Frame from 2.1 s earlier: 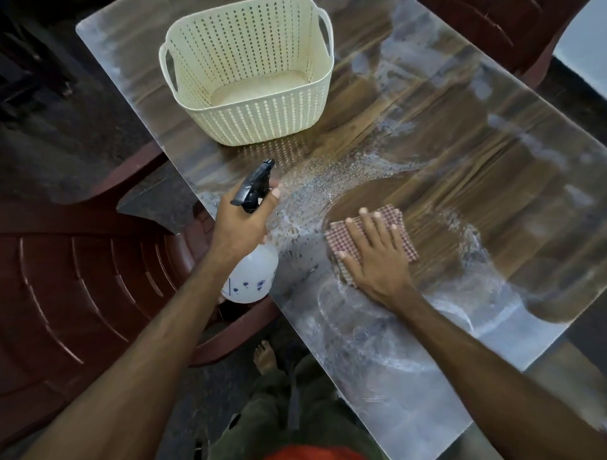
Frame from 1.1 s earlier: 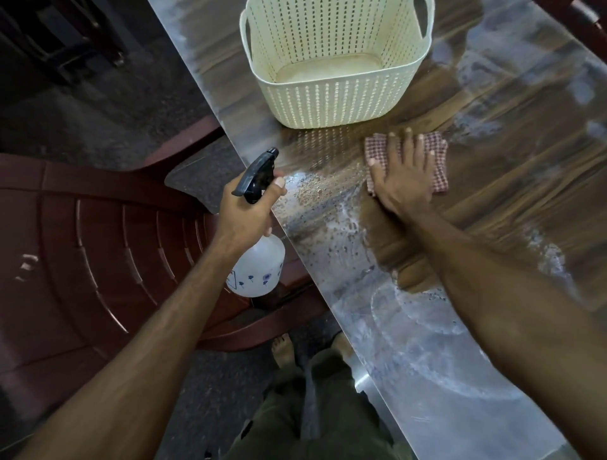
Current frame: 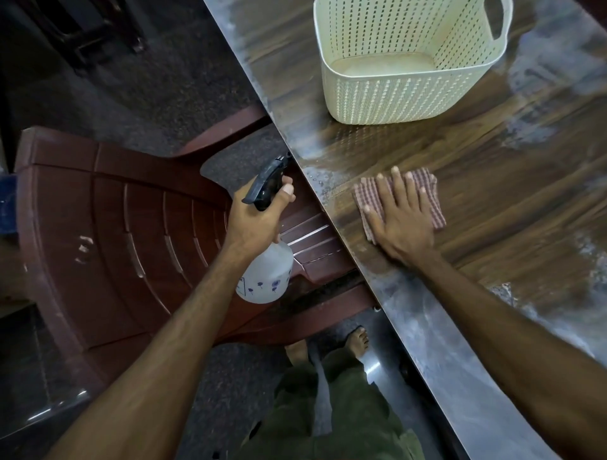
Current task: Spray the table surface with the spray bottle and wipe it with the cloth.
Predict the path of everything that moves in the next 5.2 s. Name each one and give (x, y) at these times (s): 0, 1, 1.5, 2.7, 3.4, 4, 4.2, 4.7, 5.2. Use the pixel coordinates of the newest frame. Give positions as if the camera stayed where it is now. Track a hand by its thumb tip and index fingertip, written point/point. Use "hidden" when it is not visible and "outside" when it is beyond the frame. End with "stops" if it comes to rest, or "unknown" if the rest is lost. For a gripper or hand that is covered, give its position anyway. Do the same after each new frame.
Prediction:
white spray bottle with black trigger: (267, 252) (312, 288) (344, 319) (426, 370) (410, 434) (351, 421) (347, 432) (381, 445) (431, 414)
red and white checkered cloth: (398, 203) (394, 262) (451, 270) (583, 283) (599, 301) outside outside outside (602, 396)
left hand: (286, 185)/(289, 183) (356, 224)/(359, 222) (394, 256)/(394, 253) (487, 315)/(481, 310) (485, 412)/(470, 401) (412, 381)/(400, 376) (415, 410)/(406, 406) (461, 448)/(455, 440) (509, 377)/(509, 371)
right hand: (369, 206)/(384, 176) (364, 270)/(378, 238) (417, 268)/(438, 237) (557, 276)/(571, 250) (568, 297)/(582, 267) (572, 319)/(595, 292) (573, 323)/(596, 296) (581, 343)/(603, 314) (560, 387)/(585, 354)

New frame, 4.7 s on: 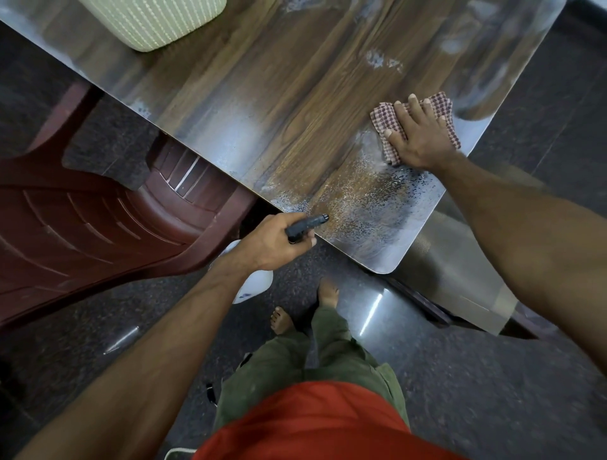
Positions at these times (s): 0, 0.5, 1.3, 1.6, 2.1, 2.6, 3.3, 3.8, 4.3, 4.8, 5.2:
white spray bottle with black trigger: (256, 267) (266, 218) (244, 214) (228, 215) (207, 225) (237, 221) (274, 211) (298, 193) (344, 166) (319, 152) (308, 145)
red and white checkered cloth: (414, 127) (414, 160) (366, 196) (309, 178) (296, 172) (376, 200) (399, 181) (441, 151) (387, 177) (398, 173) (450, 113)
left hand: (315, 239)/(311, 238) (302, 160)/(303, 157) (266, 149)/(269, 147) (249, 151)/(250, 148) (226, 160)/(230, 158) (266, 157)/(270, 155) (311, 149)/(314, 147) (337, 134)/(340, 133) (404, 127)/(401, 129) (359, 99)/(353, 109) (344, 82)/(341, 84)
right hand: (388, 131)/(400, 104) (384, 169)/(396, 139) (339, 211)/(347, 177) (283, 201)/(286, 168) (272, 186)/(277, 156) (353, 207)/(360, 176) (366, 188)/(384, 158) (412, 157)/(430, 130) (359, 194)/(367, 165) (370, 185)/(381, 155) (419, 114)/(439, 91)

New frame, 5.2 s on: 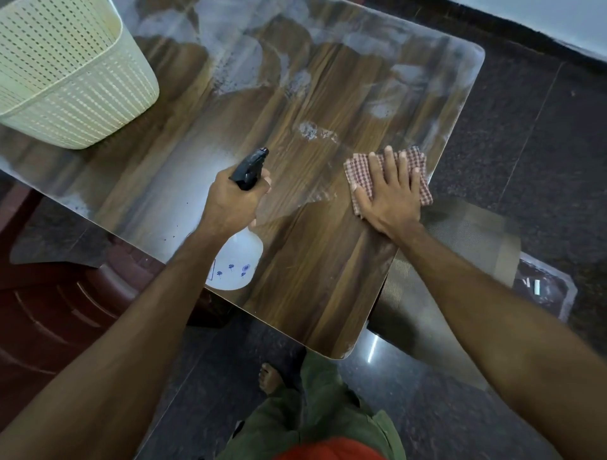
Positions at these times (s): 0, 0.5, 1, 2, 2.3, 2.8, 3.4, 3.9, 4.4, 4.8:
white spray bottle with black trigger: (238, 240) (235, 218) (225, 207) (198, 131) (190, 125) (169, 116) (155, 108) (164, 103) (217, 118) (265, 131)
red and white checkered cloth: (388, 179) (391, 183) (330, 217) (344, 97) (288, 146) (245, 98) (223, 72) (270, 68) (382, 98) (369, 151)
left hand: (266, 175)/(265, 175) (261, 155)/(265, 153) (251, 140)/(254, 139) (227, 76)/(229, 73) (219, 70)/(221, 70) (193, 62)/(196, 62) (176, 56)/(178, 60) (191, 50)/(191, 46) (253, 64)/(256, 65) (306, 79)/(309, 81)
right hand: (357, 184)/(376, 157) (362, 193)/(377, 161) (304, 238)/(309, 204) (314, 99)/(335, 81) (263, 162)/(272, 137) (221, 116)/(229, 91) (193, 88)/(202, 71) (244, 78)/(257, 57) (354, 100)/(374, 83) (345, 166)/(354, 142)

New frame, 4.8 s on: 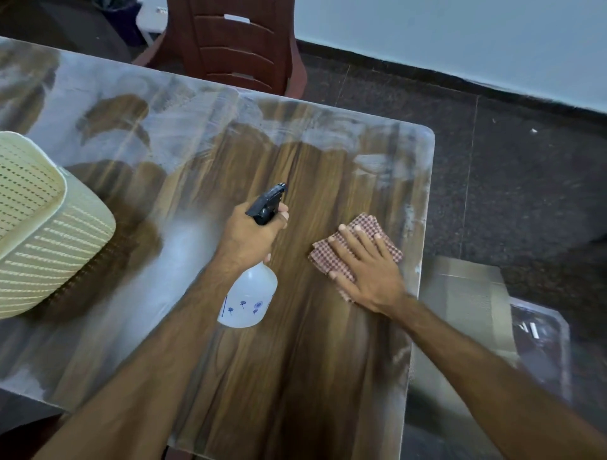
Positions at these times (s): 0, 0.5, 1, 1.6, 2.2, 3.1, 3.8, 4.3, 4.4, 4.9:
white spray bottle with black trigger: (249, 273) (288, 272) (299, 247) (283, 236) (265, 218) (209, 198) (171, 208) (147, 259) (117, 274) outside
red and white checkered cloth: (355, 249) (373, 251) (366, 196) (373, 148) (374, 128) (279, 158) (243, 127) (217, 154) (201, 156) outside
left hand: (283, 211)/(286, 212) (319, 210)/(321, 207) (326, 189)/(329, 187) (305, 180)/(307, 178) (287, 164)/(288, 165) (227, 144)/(231, 143) (183, 151)/(187, 151) (138, 188)/(140, 185) (101, 198)/(102, 194) outside
right hand: (334, 271)/(336, 239) (354, 273)/(353, 242) (345, 213)/(349, 186) (348, 156)/(356, 134) (348, 132)/(360, 112) (262, 173)/(262, 152) (222, 138)/(222, 116) (216, 152)/(216, 160) (202, 151)/(198, 155) outside

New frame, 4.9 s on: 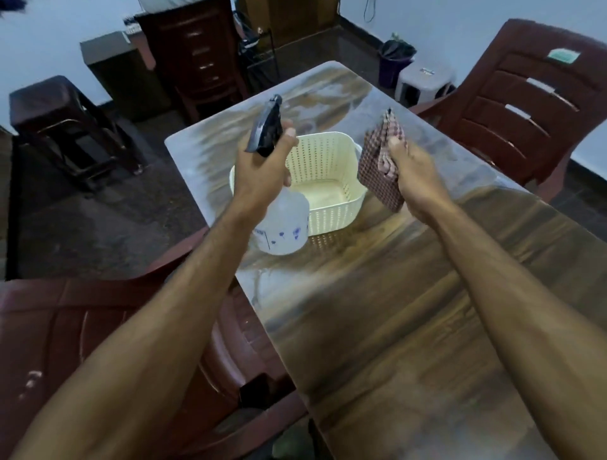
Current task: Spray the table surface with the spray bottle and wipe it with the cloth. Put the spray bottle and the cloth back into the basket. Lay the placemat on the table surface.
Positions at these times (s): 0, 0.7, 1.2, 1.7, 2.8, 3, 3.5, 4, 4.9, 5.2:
white spray bottle with black trigger: (279, 197) (269, 180) (275, 197) stops
red and white checkered cloth: (383, 161) (308, 163) (306, 204) (318, 200) stops
left hand: (291, 130)/(292, 125) (279, 141)/(277, 144) (294, 177)/(283, 169) (284, 196)/(258, 150) outside outside outside outside outside outside
right hand: (389, 137)/(373, 147) (314, 163)/(314, 160) (306, 192)/(317, 188) (313, 168)/(320, 163) outside outside outside outside outside outside

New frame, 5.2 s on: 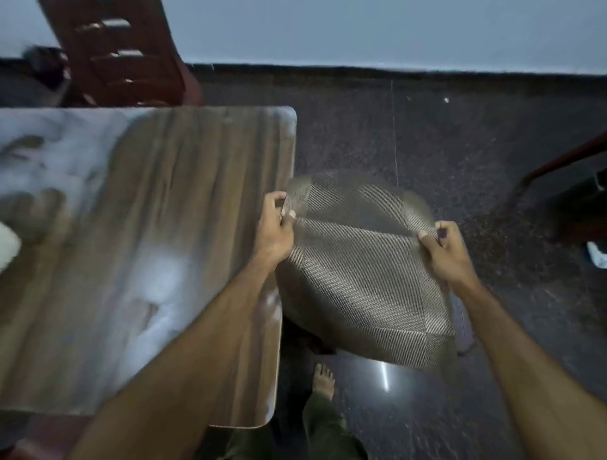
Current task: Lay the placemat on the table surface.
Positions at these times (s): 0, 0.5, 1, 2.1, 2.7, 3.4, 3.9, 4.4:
brown woven placemat: (362, 256) (200, 198) (156, 282) (136, 265) (125, 264) (123, 266) (123, 266) (98, 271)
left hand: (291, 213)/(288, 197) (68, 153)/(46, 121) (82, 285)/(77, 273) (73, 309)/(72, 310) (65, 307)/(60, 305) (57, 320)/(56, 320) (56, 320)/(59, 318) outside
right hand: (422, 232)/(429, 229) (280, 148)/(286, 137) (219, 256)/(232, 247) (215, 274)/(219, 266) (203, 280)/(214, 267) (206, 295)/(210, 283) (207, 295)/(213, 288) (45, 265)/(60, 263)

